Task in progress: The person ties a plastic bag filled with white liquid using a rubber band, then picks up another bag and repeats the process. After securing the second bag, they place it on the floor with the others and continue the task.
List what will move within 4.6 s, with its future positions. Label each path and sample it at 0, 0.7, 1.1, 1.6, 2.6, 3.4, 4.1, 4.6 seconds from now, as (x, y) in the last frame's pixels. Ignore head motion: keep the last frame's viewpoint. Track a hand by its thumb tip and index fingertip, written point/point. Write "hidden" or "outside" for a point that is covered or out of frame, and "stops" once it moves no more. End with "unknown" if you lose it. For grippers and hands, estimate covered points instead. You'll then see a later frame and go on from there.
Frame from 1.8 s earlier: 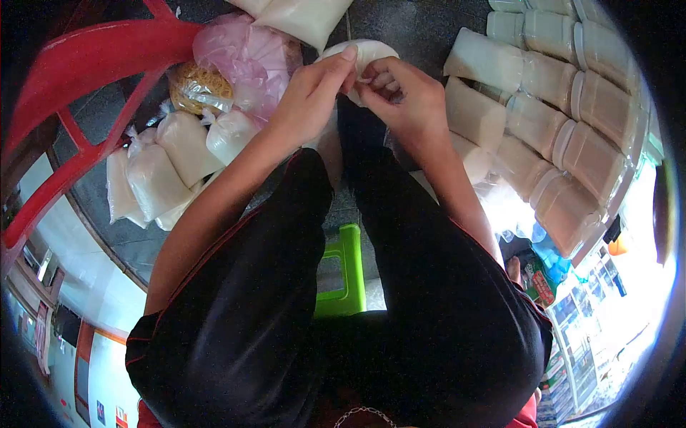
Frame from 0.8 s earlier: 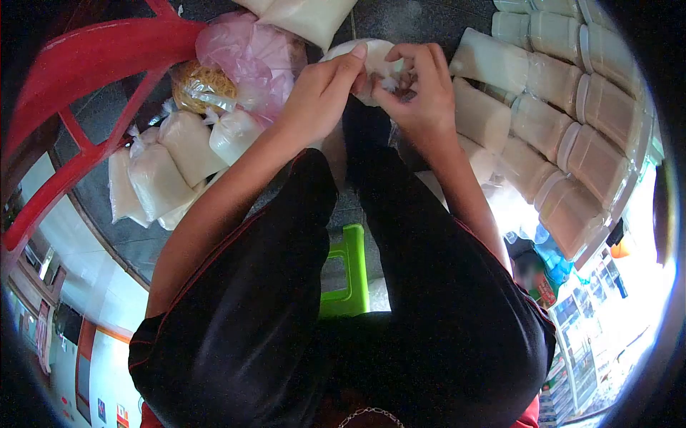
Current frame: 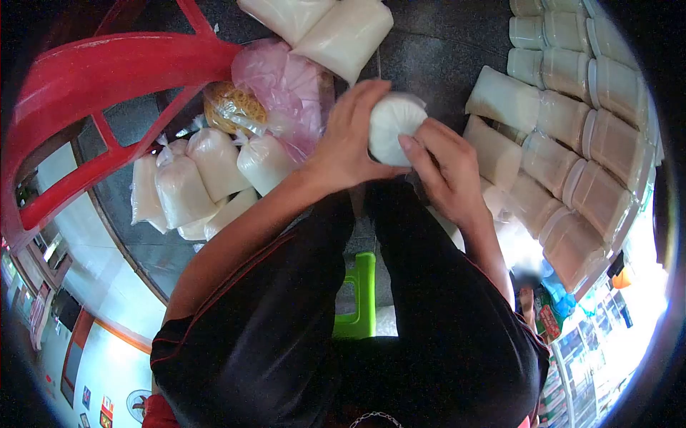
plastic bag with white filling: (397, 128) (359, 113) (361, 97) (298, 27) (289, 19) stops
empty clear plastic bag: hidden hidden hidden hidden hidden (370, 124) (383, 132) (395, 128)
left hand: (397, 160)/(380, 85) (350, 90)/(355, 93) (382, 117)/(347, 87) (308, 26)/outside (343, 137)/(342, 131) (347, 114)/(352, 106) (348, 111)/(350, 101) (364, 105)/(367, 98)
right hand: (407, 144)/(420, 151) (380, 152)/(391, 113) (387, 129)/(387, 114) (376, 160)/(375, 151) (415, 130)/(418, 120) (396, 122)/(396, 118) (419, 108)/(415, 103) (427, 120)/(417, 114)

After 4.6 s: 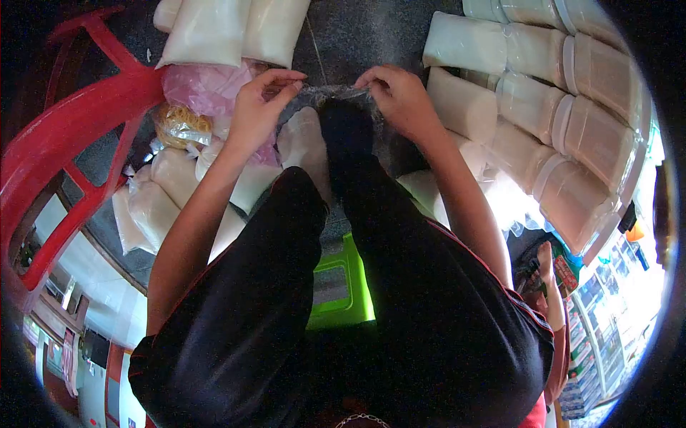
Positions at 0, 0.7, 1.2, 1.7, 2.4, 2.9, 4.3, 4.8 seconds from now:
plastic bag with white filling: (465, 44) (465, 44) (465, 44) (465, 44) (465, 44) (470, 45) (359, 61) (343, 86)
empty clear plastic bag: (336, 101) (358, 91) (361, 92) stops
left hand: (297, 85)/(301, 77) (333, 88)/(335, 74) (340, 88)/(336, 66) (343, 107)/(331, 81) (352, 110)/(342, 87) (356, 71)/(357, 65) (338, 55)/(320, 71) (312, 93)/(299, 104)
right hand: (372, 84)/(361, 80) (370, 86)/(368, 78) (368, 94)/(366, 84) (363, 104)/(367, 100) (370, 96)/(357, 100) (517, 40)/(538, 45) (371, 115)/(379, 105) (404, 89)/(422, 93)

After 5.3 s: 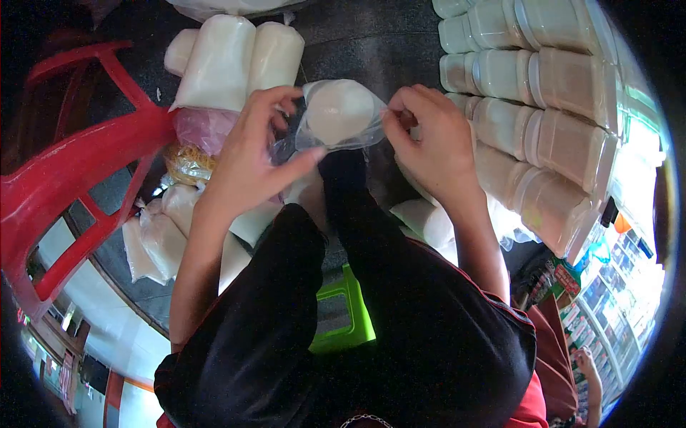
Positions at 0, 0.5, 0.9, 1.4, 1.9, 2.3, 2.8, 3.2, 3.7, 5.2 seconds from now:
plastic bag with white filling: (341, 113) (346, 110) (346, 111) (342, 102) (342, 101) (343, 98) (341, 97) (339, 97) (341, 101) (353, 104)
left hand: (309, 135)/(304, 111) (319, 125)/(321, 112) (325, 121)/(329, 104) (320, 107)/(333, 100) (330, 103)/(334, 90) (330, 107)/(326, 74) (332, 103)/(322, 65) (328, 108)/(326, 52) (353, 105)/(359, 68) (355, 99)/(364, 76)
right hand: (388, 117)/(399, 117) (372, 117)/(387, 93) (368, 113)/(371, 96) (361, 114)/(359, 93) (356, 112)/(352, 91) (354, 102)/(352, 87) (351, 105)/(348, 86) (349, 96)/(347, 85) (351, 99)/(345, 84) (390, 126)/(371, 106)

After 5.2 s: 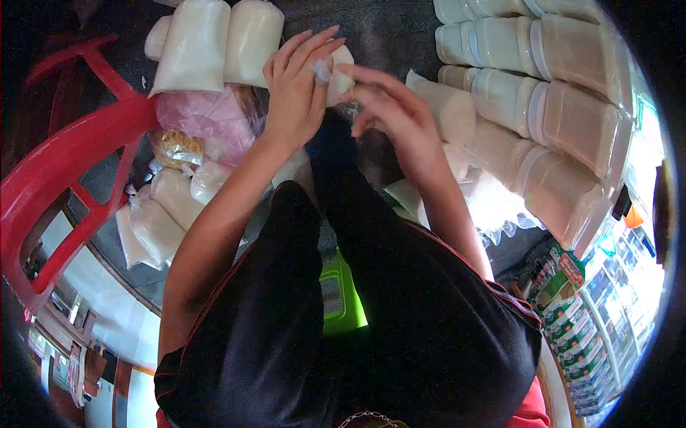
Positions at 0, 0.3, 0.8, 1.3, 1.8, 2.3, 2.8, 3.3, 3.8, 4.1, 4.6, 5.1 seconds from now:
plastic bag with white filling: (334, 76) (328, 84) hidden hidden hidden hidden hidden hidden (334, 155) (313, 118) (271, 85) (268, 79)
left hand: (332, 68)/(342, 43) (322, 60)/(336, 60) unknown

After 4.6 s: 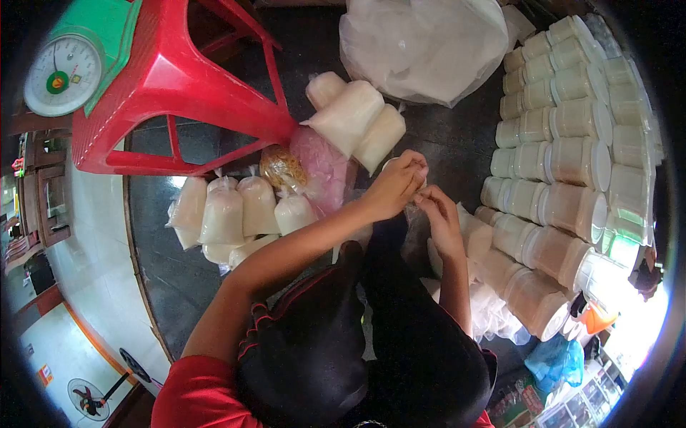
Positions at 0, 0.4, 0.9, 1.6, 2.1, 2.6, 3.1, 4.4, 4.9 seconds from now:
yellow rubber band: hidden hidden hidden hidden hidden hidden (410, 209) hidden (399, 191)
left hand: (424, 173)/(421, 179) (400, 175)/(402, 179) (391, 179)/(403, 179) (386, 190)/(393, 198) (380, 196)/(385, 205) (381, 192)/(381, 186) (386, 192)/(389, 186) (392, 171)/(386, 172) (386, 169)/(385, 176)
right hand: (416, 199)/(417, 204) (417, 197)/(409, 200) (441, 184)/(416, 180) (414, 193)/(396, 181) (405, 197)/(394, 192) (412, 219)/(405, 211) (430, 223)/(421, 219) (399, 187)/(410, 179) (411, 186)/(397, 195)

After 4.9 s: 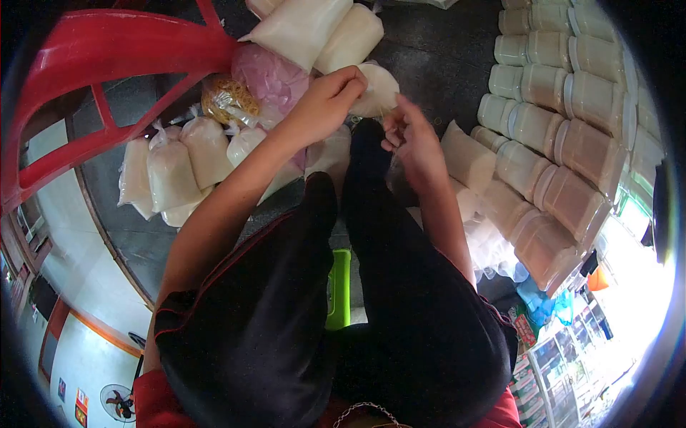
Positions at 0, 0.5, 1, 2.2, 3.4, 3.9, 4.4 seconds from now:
plastic bag with white filling: (374, 90) (374, 87) (375, 85) (379, 96) (399, 89) (391, 89) (385, 89)
left hand: (361, 81)/(360, 91) (370, 85)/(369, 94) (383, 103)/(370, 96) (347, 91)/(349, 89) (368, 94)/(355, 95) (346, 83)/(346, 69) (348, 80)/(341, 66)
right hand: (398, 103)/(380, 115) (383, 104)/(375, 88) (374, 106)/(390, 92) (412, 115)/(400, 114) (372, 110)/(389, 89) (384, 115)/(403, 98) (396, 116)/(397, 114)

